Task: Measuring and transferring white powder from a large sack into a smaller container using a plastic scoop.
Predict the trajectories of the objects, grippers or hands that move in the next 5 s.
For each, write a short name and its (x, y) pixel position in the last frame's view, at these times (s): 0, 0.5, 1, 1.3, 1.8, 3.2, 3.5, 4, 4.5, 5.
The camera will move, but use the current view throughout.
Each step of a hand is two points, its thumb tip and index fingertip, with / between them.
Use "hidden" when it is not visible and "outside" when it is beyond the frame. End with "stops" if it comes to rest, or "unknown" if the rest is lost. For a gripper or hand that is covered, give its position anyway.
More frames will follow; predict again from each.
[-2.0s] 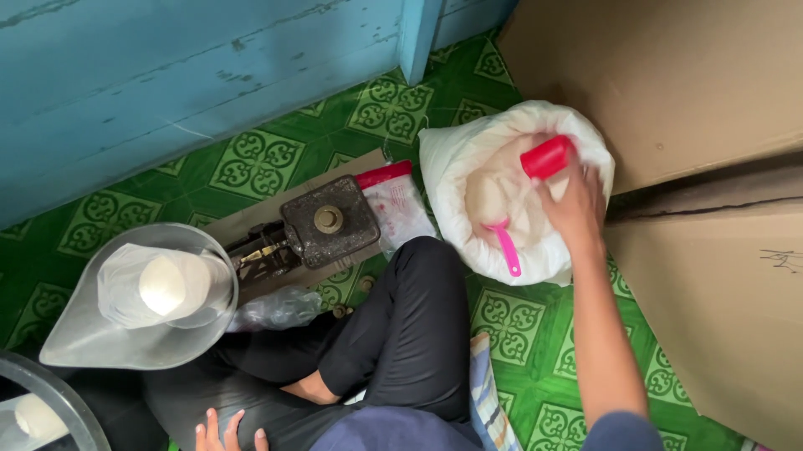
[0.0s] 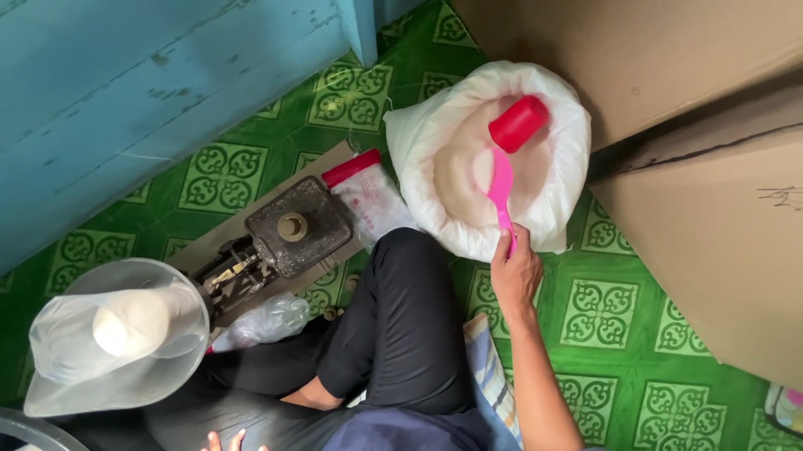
pink plastic scoop: (501, 192) (496, 193) (502, 190) (474, 162) (224, 213) (9, 349) (16, 345) (14, 344) (10, 345) outside
right hand: (506, 232)/(508, 228) (514, 233)/(505, 236) (518, 230)/(517, 233) (507, 207)/(523, 199) (269, 230)/(243, 183) (1, 358)/outside (7, 356)/outside (5, 352)/outside (1, 352)/outside outside

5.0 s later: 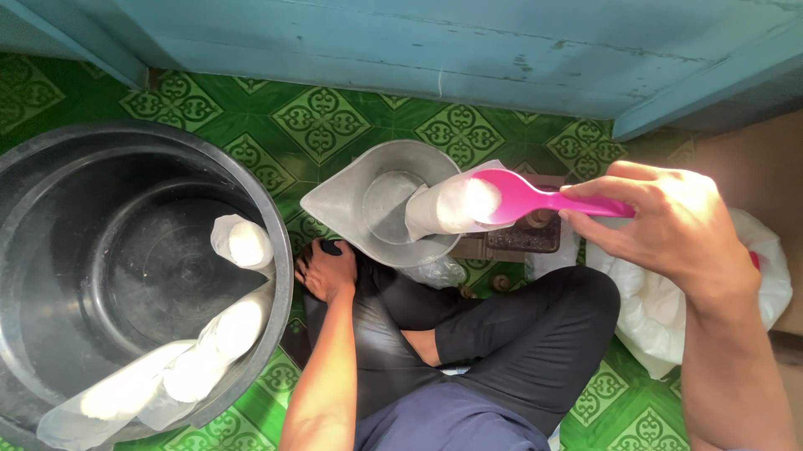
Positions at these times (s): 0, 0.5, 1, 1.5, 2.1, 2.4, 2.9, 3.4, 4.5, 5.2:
pink plastic scoop: (534, 199) (544, 196) (547, 199) (548, 201) (541, 202) (532, 202) (552, 203) (621, 233) (718, 373) (705, 355)
left hand: (338, 245)/(320, 243) (339, 245)/(322, 242) (339, 244)/(323, 243) (339, 245)/(322, 243) (339, 245)/(320, 244) (338, 246)/(320, 244) (337, 244)/(317, 243) (333, 244)/(317, 242) (327, 265)/(302, 252) (326, 268)/(301, 256)
right hand: (575, 215)/(572, 194) (584, 208)/(585, 191) (588, 214)/(586, 194) (591, 218)/(591, 196) (582, 217)/(580, 199) (575, 214)/(574, 204) (595, 226)/(599, 205) (657, 278)/(675, 251) (684, 400)/(711, 392) (684, 384)/(700, 369)

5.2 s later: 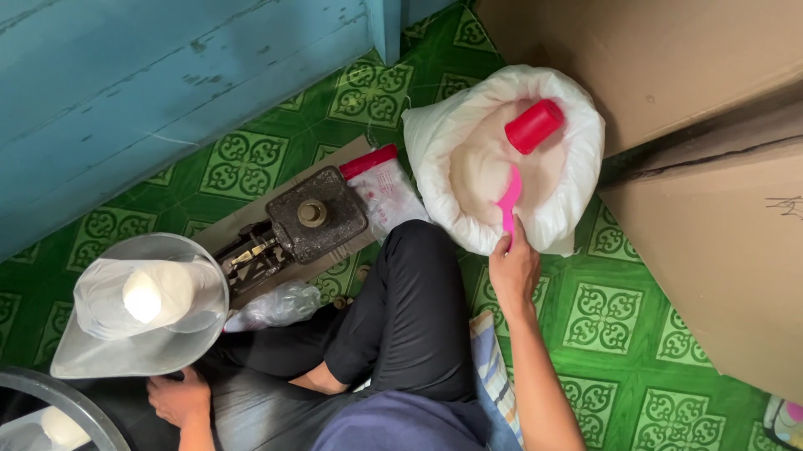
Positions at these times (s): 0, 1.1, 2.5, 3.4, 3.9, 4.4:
pink plastic scoop: (508, 200) (494, 199) (193, 240) (74, 304) (55, 322) (56, 326)
left hand: (187, 365)/(156, 374) (182, 364)/(155, 373) (167, 366)/(148, 384) (164, 370)/(159, 384) stops
right hand: (507, 240)/(514, 215) (504, 237)/(502, 221) (236, 231)/(223, 204) (79, 296)/(75, 267) (60, 311)/(56, 290) (68, 318)/(58, 293)

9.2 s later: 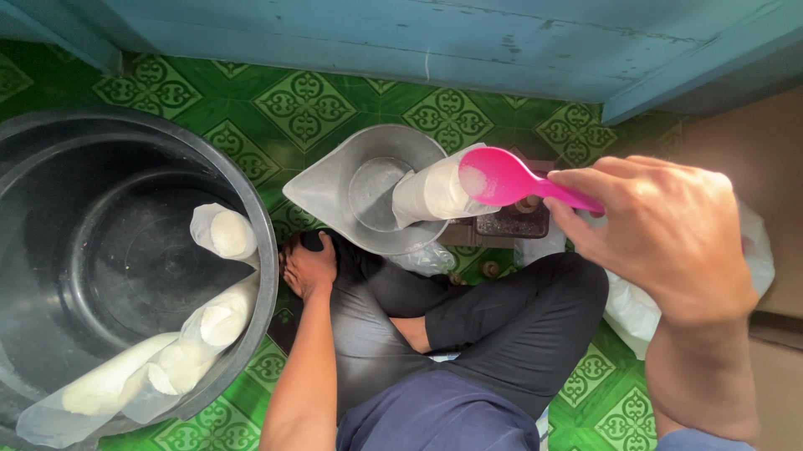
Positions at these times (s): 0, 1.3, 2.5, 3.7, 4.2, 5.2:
pink plastic scoop: (524, 183) (608, 206) (681, 338) (687, 327) (682, 322) (672, 266)
left hand: (324, 234)/(305, 241) (320, 231)/(296, 238) (304, 240)/(278, 235) (302, 240)/(275, 234) (305, 241)/(279, 234) (302, 242)/(275, 243)
right hand: (558, 187)/(565, 172) (642, 247)/(658, 222) (656, 365)/(676, 354) (669, 360)/(679, 347) (669, 358)/(677, 343) (735, 294)/(737, 269)

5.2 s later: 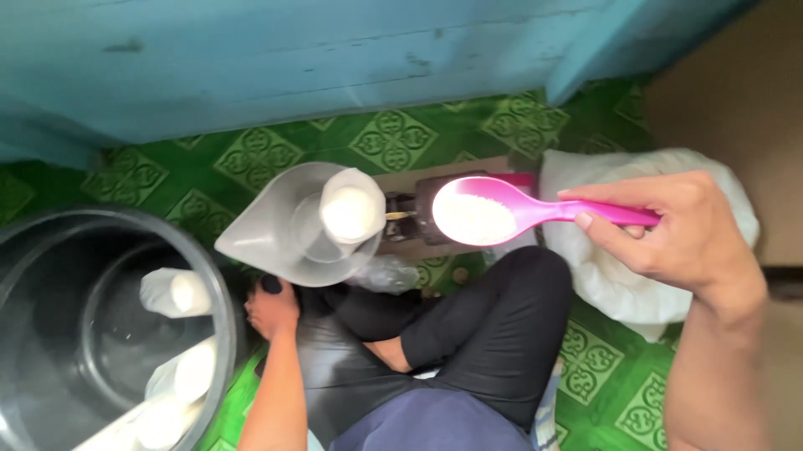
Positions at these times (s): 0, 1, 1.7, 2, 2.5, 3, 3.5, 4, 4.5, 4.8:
pink plastic scoop: (529, 212) (369, 191) (372, 186) (369, 183) (370, 181) (364, 181) (352, 187) stops
right hand: (586, 222)/(582, 199) (403, 186)/(400, 163) (402, 187)/(405, 166) (401, 184)/(403, 160) (401, 181)/(403, 157) (391, 182)/(391, 157) (375, 184)/(380, 163) (372, 185)/(377, 165) (379, 187)/(381, 165) (381, 187)/(384, 167)

